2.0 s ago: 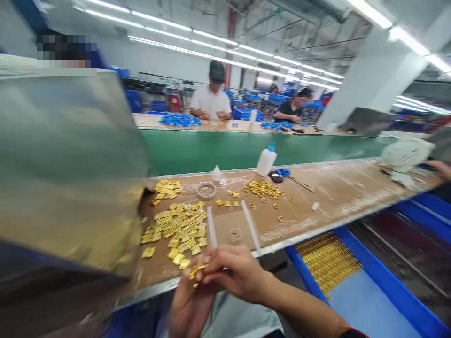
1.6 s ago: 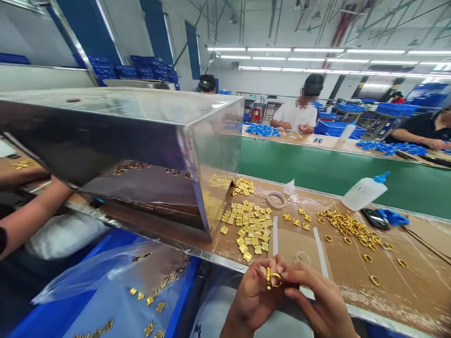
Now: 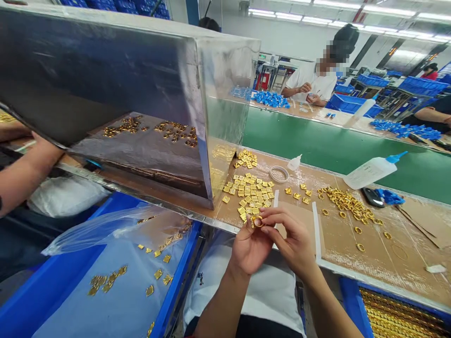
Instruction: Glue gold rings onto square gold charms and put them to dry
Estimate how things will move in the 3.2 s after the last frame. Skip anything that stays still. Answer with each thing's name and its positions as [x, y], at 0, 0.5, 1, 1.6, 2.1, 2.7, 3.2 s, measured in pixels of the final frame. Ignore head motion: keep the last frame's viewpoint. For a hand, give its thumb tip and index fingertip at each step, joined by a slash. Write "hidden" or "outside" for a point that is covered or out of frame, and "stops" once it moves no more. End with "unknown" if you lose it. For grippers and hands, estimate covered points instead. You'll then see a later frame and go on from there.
square gold charm with ring: [255, 222] [258, 223] [259, 224] [271, 236] [269, 235] [278, 236] [274, 240]
left hand: [258, 213]/[256, 216] [261, 212]/[259, 219] [262, 214]/[259, 223] [273, 221]/[273, 228] [271, 225]/[269, 230] [277, 222]/[280, 229] [272, 223]/[275, 230]
right hand: [263, 225]/[261, 228] [264, 224]/[264, 232] [266, 226]/[267, 235] [280, 233]/[274, 237] [277, 229]/[271, 232] [271, 240]/[269, 230] [270, 248]/[265, 233]

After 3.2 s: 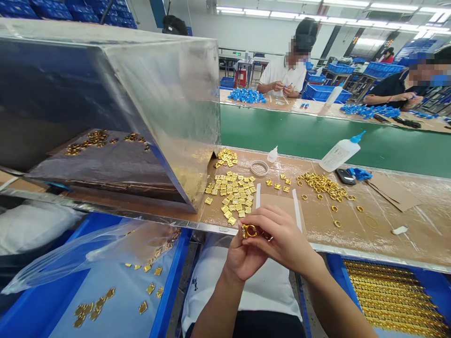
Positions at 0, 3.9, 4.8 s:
left hand: [249, 216]/[251, 222] [233, 221]/[233, 221] [251, 215]/[254, 210]
right hand: [241, 240]/[237, 226] [303, 206]/[303, 211] [308, 211]/[305, 213]

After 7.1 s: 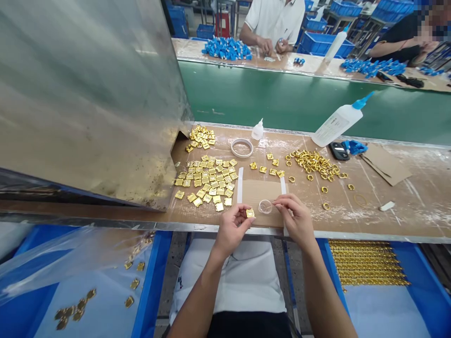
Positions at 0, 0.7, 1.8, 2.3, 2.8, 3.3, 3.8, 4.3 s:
square gold charm: [250, 213] [247, 217] [249, 227] stops
thin glue applicator stick: [271, 205] [272, 203] [259, 230] stops
left hand: [257, 218]/[251, 210] [255, 221]/[251, 210] [255, 235]/[253, 218] [254, 234]/[252, 217] [255, 236]/[253, 219] stops
right hand: [277, 202]/[272, 207] [277, 197]/[273, 200] [272, 228]/[265, 227] [266, 230]/[259, 230] [265, 231]/[259, 229] [267, 231]/[262, 230] stops

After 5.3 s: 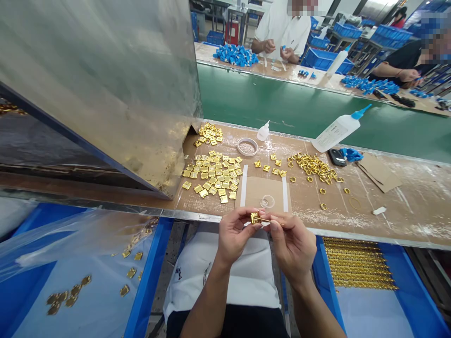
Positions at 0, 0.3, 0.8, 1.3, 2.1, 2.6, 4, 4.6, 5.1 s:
square gold charm: [254, 218] [255, 218] [244, 205] [246, 206] [246, 206] [252, 207] [258, 214] stops
thin glue applicator stick: [264, 220] [265, 220] [269, 199] [270, 201] [273, 198] [277, 196] [268, 217] stops
left hand: [263, 224]/[258, 212] [263, 223]/[259, 212] [250, 207]/[246, 200] [252, 208]/[248, 201] [253, 208]/[248, 201] [259, 212]/[255, 202] [265, 220]/[261, 209] stops
right hand: [271, 221]/[267, 224] [272, 222]/[266, 224] [272, 197]/[267, 202] [272, 201]/[268, 206] [274, 197]/[272, 203] [286, 190]/[280, 197] [274, 214]/[269, 215] stops

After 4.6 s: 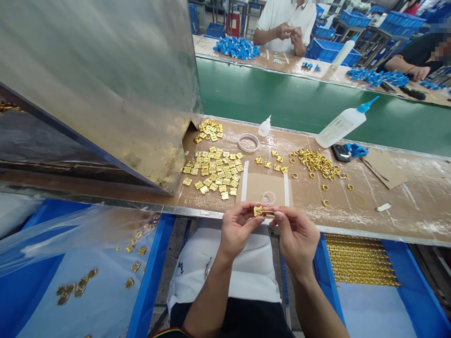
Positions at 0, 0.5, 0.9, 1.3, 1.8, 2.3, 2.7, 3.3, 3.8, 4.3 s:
square gold charm: [258, 211] [258, 211] [258, 211] [259, 212] [258, 211] [259, 213] [258, 212] [246, 205] stops
thin glue applicator stick: [268, 214] [268, 213] [269, 213] [270, 213] [269, 213] [270, 214] [269, 214] [275, 196] [271, 197] [270, 195]
left hand: [266, 217]/[261, 205] [266, 217]/[261, 205] [266, 217]/[262, 205] [266, 217]/[263, 205] [267, 218]/[263, 207] [266, 220]/[263, 207] [264, 219]/[262, 207] [254, 206]/[249, 199] stops
right hand: [276, 211]/[270, 211] [275, 211]/[269, 212] [276, 211]/[270, 212] [277, 211]/[271, 212] [277, 212]/[270, 212] [277, 214]/[271, 214] [276, 213]/[269, 213] [283, 194]/[277, 197] [275, 196]/[267, 200] [274, 194]/[266, 198]

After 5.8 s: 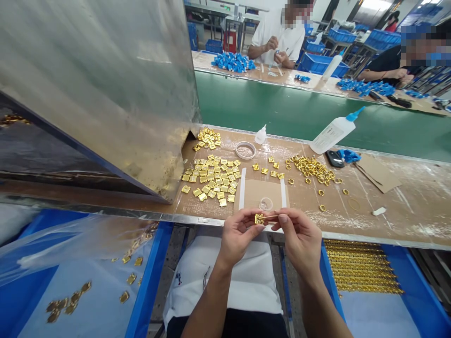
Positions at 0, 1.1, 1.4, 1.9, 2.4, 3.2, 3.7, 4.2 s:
right hand: [280, 213]/[272, 214] [278, 215]/[268, 220] [277, 214]/[266, 221] stops

